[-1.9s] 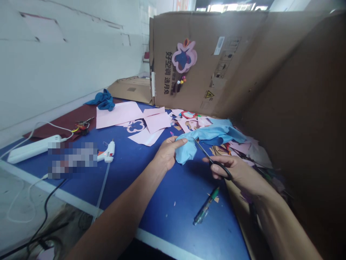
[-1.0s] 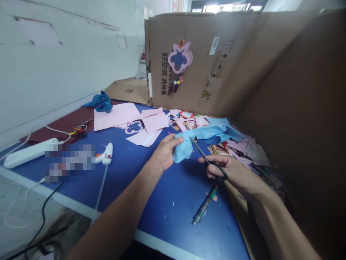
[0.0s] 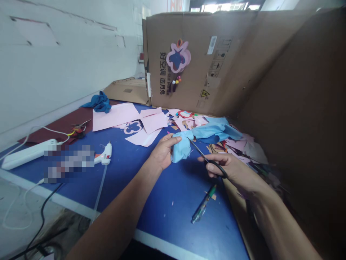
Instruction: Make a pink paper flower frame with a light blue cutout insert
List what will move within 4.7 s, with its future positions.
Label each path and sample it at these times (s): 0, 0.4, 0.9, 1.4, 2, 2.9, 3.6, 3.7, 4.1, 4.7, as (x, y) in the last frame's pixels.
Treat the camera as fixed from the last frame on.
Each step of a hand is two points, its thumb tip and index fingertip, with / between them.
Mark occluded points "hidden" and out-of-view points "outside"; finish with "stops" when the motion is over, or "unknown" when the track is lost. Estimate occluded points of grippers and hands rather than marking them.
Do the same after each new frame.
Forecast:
left hand: (184, 139)/(179, 138) (183, 139)/(178, 138) (183, 139)/(179, 138) (183, 140)/(178, 139) (185, 142)/(177, 141) (184, 140)/(181, 141) (187, 141)/(185, 139) stops

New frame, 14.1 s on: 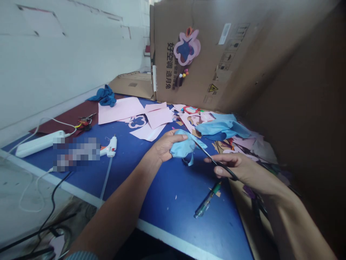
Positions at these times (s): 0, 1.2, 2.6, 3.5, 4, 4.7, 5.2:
left hand: (190, 138)/(190, 137) (189, 140)/(189, 138) (194, 142)/(192, 140) (191, 145)/(192, 145) (191, 148)/(191, 146) stops

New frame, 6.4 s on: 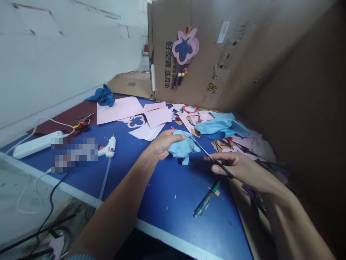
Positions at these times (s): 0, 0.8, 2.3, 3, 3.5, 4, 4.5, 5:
black-handled scissors: (212, 159) (208, 156) (208, 155) stops
left hand: (188, 138)/(188, 140) (190, 133)/(191, 133) (190, 127)/(192, 131) (189, 130)/(188, 131) (190, 130)/(190, 129) (190, 130)/(192, 131) (190, 132)/(192, 132) (193, 132)/(195, 135)
right hand: (209, 168)/(204, 160) (207, 163)/(199, 160) (208, 159)/(198, 158) (206, 161)/(198, 159) (208, 159)/(198, 158) (206, 160)/(196, 158) (208, 160)/(196, 157) (205, 161)/(195, 158)

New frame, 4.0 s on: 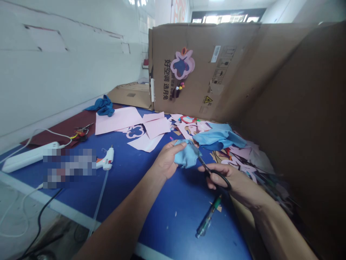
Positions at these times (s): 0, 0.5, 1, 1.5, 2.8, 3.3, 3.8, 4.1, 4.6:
left hand: (190, 143)/(192, 144) (190, 145)/(192, 145) (193, 145)/(195, 148) (195, 146)/(195, 148) (196, 147)/(194, 147) (195, 146)/(193, 147) (193, 145)/(190, 145) stops

